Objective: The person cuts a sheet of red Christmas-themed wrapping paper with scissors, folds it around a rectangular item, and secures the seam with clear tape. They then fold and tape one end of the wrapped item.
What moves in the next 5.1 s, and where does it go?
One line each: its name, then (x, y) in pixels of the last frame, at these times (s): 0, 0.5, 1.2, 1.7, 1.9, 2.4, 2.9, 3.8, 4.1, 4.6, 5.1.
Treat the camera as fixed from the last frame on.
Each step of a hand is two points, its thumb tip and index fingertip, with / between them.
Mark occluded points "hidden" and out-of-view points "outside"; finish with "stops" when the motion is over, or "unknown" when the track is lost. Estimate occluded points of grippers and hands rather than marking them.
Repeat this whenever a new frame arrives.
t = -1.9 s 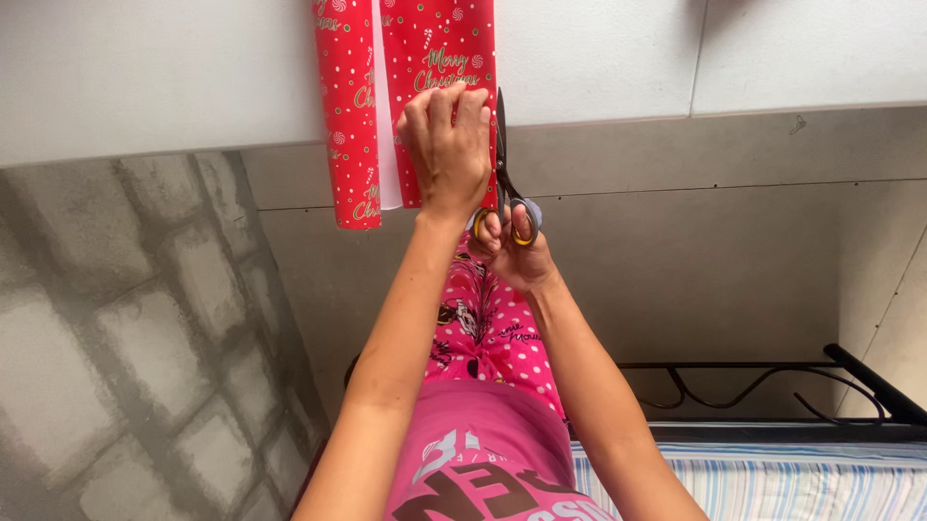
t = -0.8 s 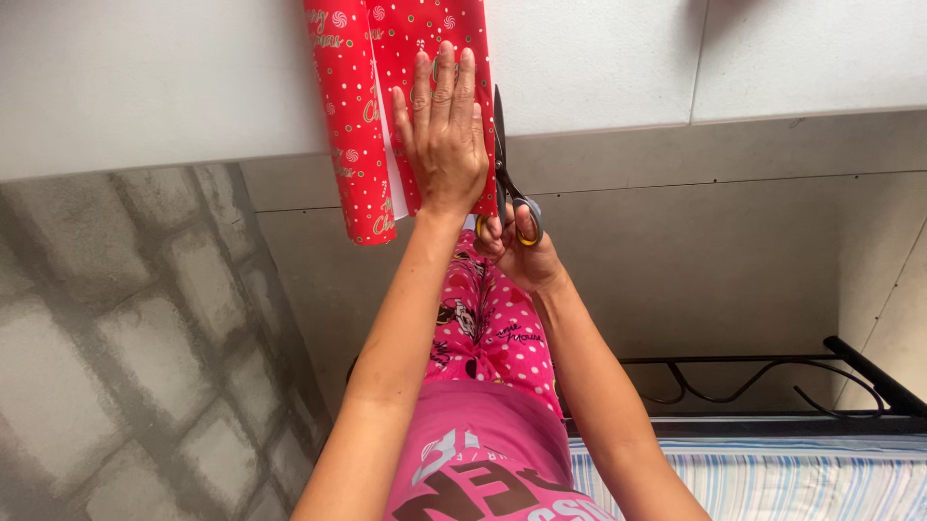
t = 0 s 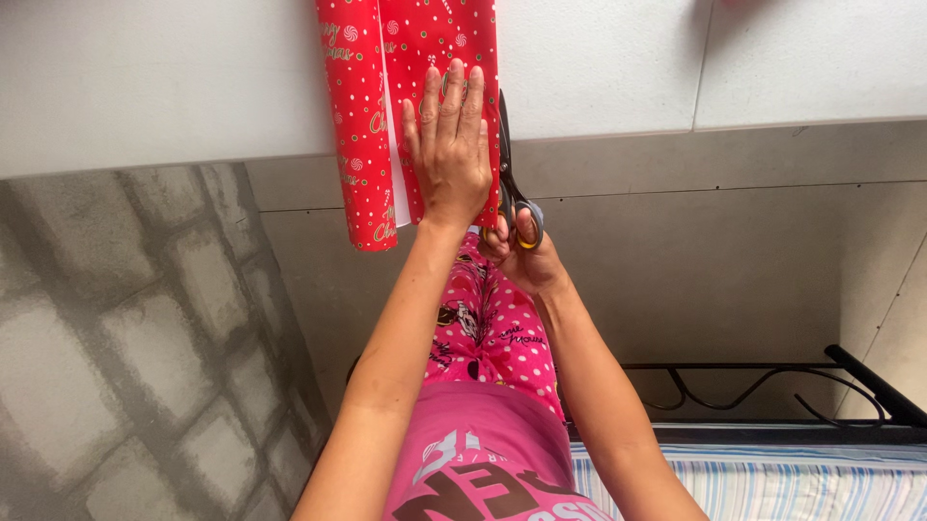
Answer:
black scissors with yellow-lined handles: (507, 184) (509, 184) (510, 169) (514, 162) (512, 174) (512, 181) (513, 178) (513, 167) (511, 190) stops
curled red wrapping paper sheet: (398, 104) (400, 102) (402, 108) (404, 110) (405, 119) (407, 124) (408, 124) (405, 128) (406, 139) stops
left hand: (482, 122)/(477, 74) (485, 124)/(480, 76) (485, 134)/(492, 78) (485, 138)/(492, 84) (485, 150)/(494, 98) (489, 105)/(490, 85) (479, 107)/(490, 56) (480, 111)/(487, 61) (483, 134)/(491, 88) stops
right hand: (530, 211)/(507, 237) (526, 212)/(507, 236) (531, 199)/(512, 224) (535, 190)/(515, 215) (534, 203)/(513, 226) (533, 209)/(513, 231) (533, 205)/(511, 223) (536, 196)/(515, 223) (531, 218)/(509, 243) stops

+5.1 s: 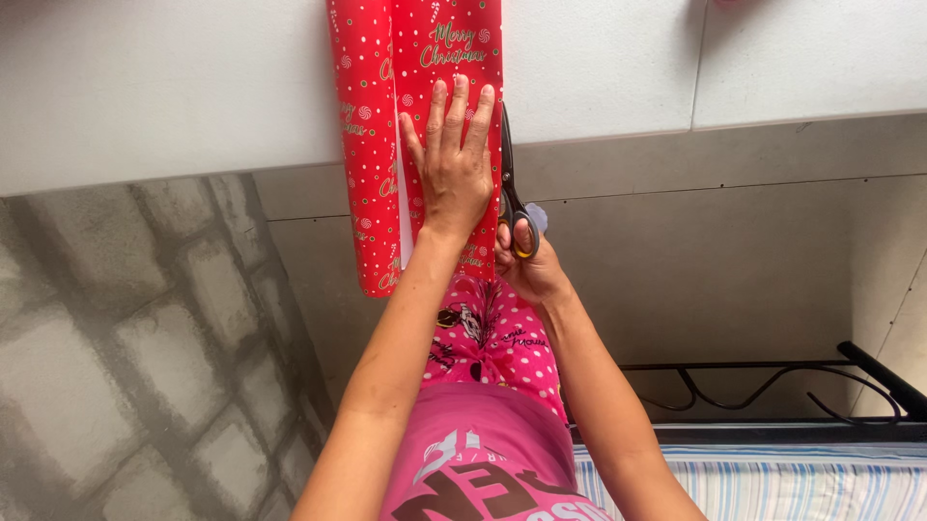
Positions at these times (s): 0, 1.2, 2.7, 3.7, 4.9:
black scissors with yellow-lined handles: (510, 190) (512, 171) (515, 190) (518, 167) (521, 176)
curled red wrapping paper sheet: (406, 145) (408, 148) (413, 149) (414, 152) (422, 162)
left hand: (480, 138)/(491, 92) (486, 139)/(495, 78) (496, 111)/(496, 101) (488, 118)/(495, 71) (496, 144)/(503, 93)
right hand: (528, 222)/(508, 243) (536, 203)/(511, 224) (532, 219)/(511, 241) (542, 195)/(516, 221) (541, 206)/(520, 231)

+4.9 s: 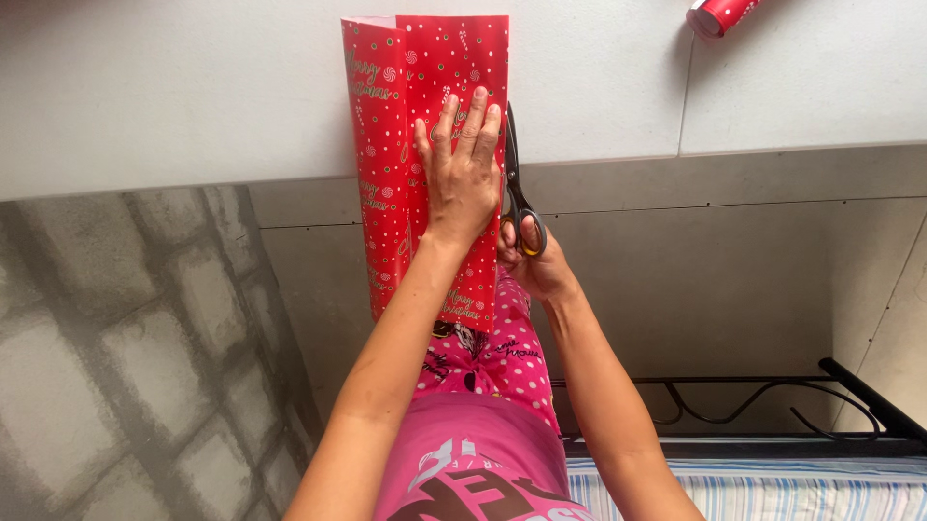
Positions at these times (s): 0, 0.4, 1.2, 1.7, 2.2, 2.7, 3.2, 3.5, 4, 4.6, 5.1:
black scissors with yellow-lined handles: (514, 188) (509, 200) (511, 183) (512, 181) (512, 171) (512, 167) (512, 166) (511, 193) (515, 195) (515, 177) (516, 146)
curled red wrapping paper sheet: (417, 174) (414, 185) (415, 190) (417, 190) (417, 195) (418, 198) (418, 205) (421, 226) (428, 232) (427, 231) (426, 222)
left hand: (490, 157)/(497, 108) (483, 129)/(493, 85) (487, 136)/(499, 91) (486, 137)/(500, 92) (488, 142)/(497, 96) (482, 142)/(499, 94) (491, 127)/(501, 73) (491, 151)/(502, 102) (498, 157)/(504, 104) (497, 157)/(502, 105) (500, 149)/(507, 92)
right hand: (534, 218)/(513, 242) (528, 230)/(508, 252) (533, 213)/(510, 237) (527, 213)/(509, 235) (533, 201)/(509, 226) (529, 198)/(509, 221) (531, 197)/(509, 221) (528, 223)/(507, 243) (531, 225)/(511, 245) (533, 205)/(515, 228) (515, 180)/(507, 202)

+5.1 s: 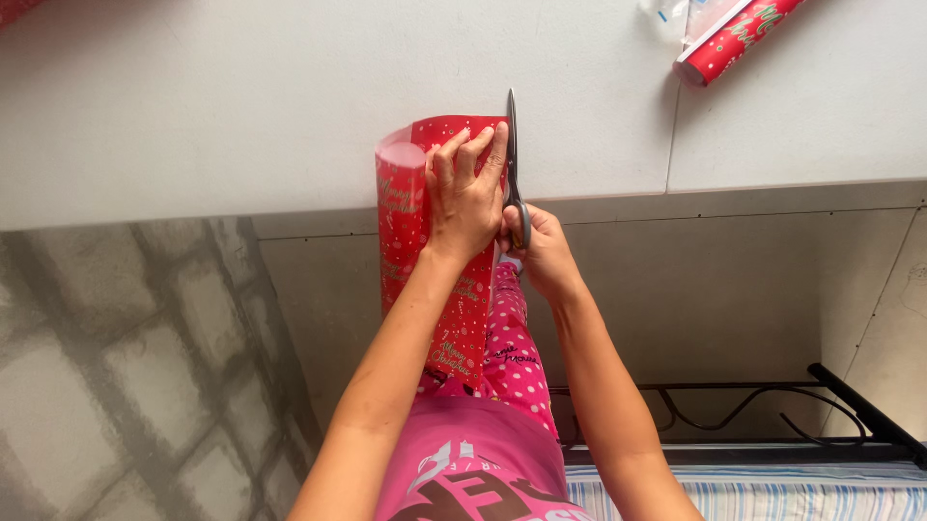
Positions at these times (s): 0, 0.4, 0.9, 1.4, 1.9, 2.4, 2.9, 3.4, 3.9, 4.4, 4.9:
black scissors with yellow-lined handles: (513, 177) (530, 151) (550, 104) (574, 45) outside outside outside outside stops
curled red wrapping paper sheet: (426, 249) (432, 197) (444, 174) (442, 164) (441, 129) (441, 83) (435, 61) (440, 46) (442, 50) (444, 55) (432, 40)
left hand: (497, 179)/(504, 127) (510, 141)/(525, 81) (509, 103)/(539, 49) (508, 84)/(533, 27) (496, 35)/outside outside outside outside (506, 90)/outside (501, 93)/outside (466, 42)/outside
right hand: (512, 208)/(504, 229) (509, 179)/(515, 207) (531, 131)/(546, 143) (561, 73)/(576, 73) (562, 2)/(580, 9) outside outside (509, 2)/outside (484, 36)/outside (488, 39)/outside (491, 28)/outside

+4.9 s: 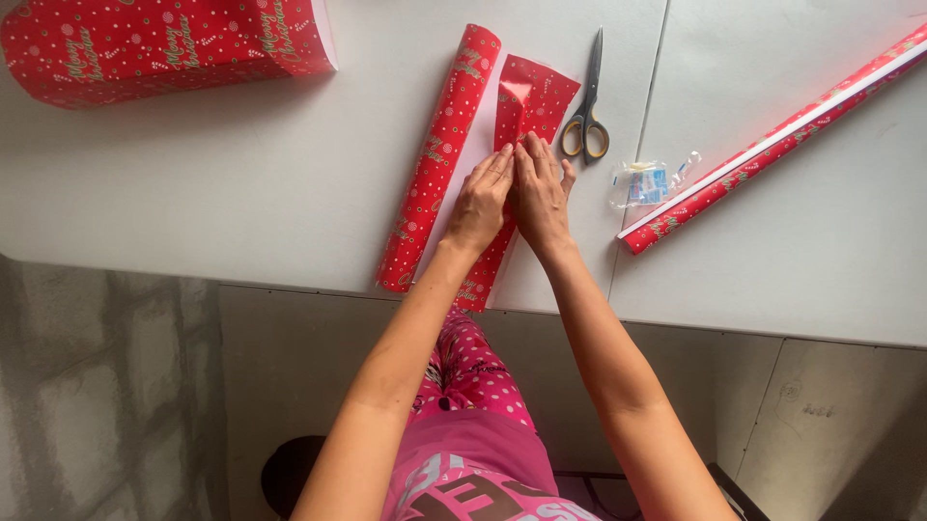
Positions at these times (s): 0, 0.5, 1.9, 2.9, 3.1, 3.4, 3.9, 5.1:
curled red wrapping paper sheet: (456, 166) (448, 161) (452, 124) stops
narrow red wrapping paper strip: (510, 177) (503, 154) (254, 152) (195, 83) (161, 53) (131, 6) outside outside
large red wrapping paper sheet: (171, 43) (171, 43) (171, 43) (171, 43) (171, 43) (171, 43) (171, 43) (193, 26)
left hand: (497, 188)/(513, 156) (482, 175)/(501, 138) (216, 126)/(241, 95) (184, 76)/(193, 73) (140, 56)/(143, 61) (77, 12)/(84, 20) outside outside
right hand: (515, 178)/(519, 145) (504, 168)/(516, 123) (328, 67)/(302, 56) (289, 1)/outside outside outside outside outside

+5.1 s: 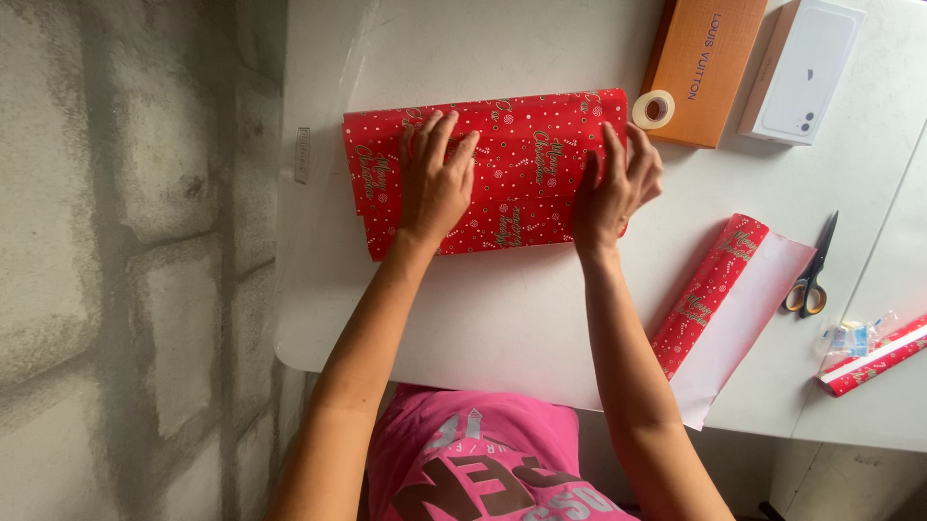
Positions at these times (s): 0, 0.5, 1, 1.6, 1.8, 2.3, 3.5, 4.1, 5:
left hand: (472, 153)/(476, 132) (493, 173)/(492, 131) (490, 172)/(495, 127) (495, 177)/(470, 116) (492, 177)/(468, 115) (493, 176)/(470, 111) (494, 163)/(468, 111) (494, 175)/(496, 130) (499, 168)/(501, 119)
right hand: (593, 155)/(606, 126) (514, 165)/(531, 121) (509, 167)/(528, 122) (508, 172)/(530, 123) (508, 172)/(529, 125) (500, 171)/(512, 124) (503, 169)/(516, 121) (502, 172)/(514, 124) (507, 164)/(520, 115)

